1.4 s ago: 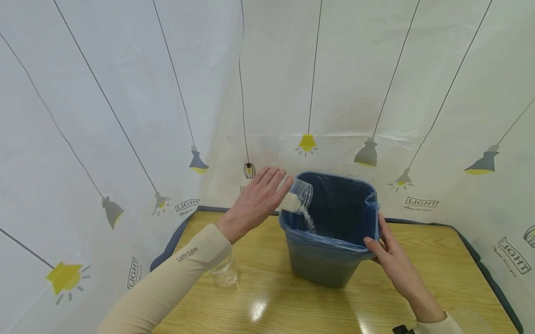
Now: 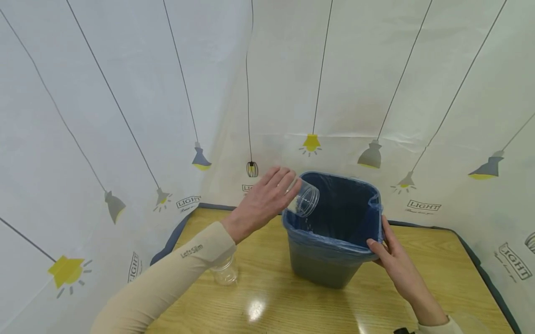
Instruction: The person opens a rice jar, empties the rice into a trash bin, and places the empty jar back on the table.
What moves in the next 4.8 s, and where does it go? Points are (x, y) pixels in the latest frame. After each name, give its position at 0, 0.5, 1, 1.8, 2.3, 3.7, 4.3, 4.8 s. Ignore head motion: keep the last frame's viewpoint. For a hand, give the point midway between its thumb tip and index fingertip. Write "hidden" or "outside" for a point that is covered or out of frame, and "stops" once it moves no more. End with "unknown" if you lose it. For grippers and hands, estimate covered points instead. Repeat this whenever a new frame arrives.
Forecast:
clear plastic rice jar: (299, 196) (304, 197) (305, 198) (305, 199) (296, 192) (258, 252) (261, 276) hidden
left hand: (290, 188) (292, 188) (299, 185) (295, 186) (287, 187) (262, 247) (264, 272) unknown

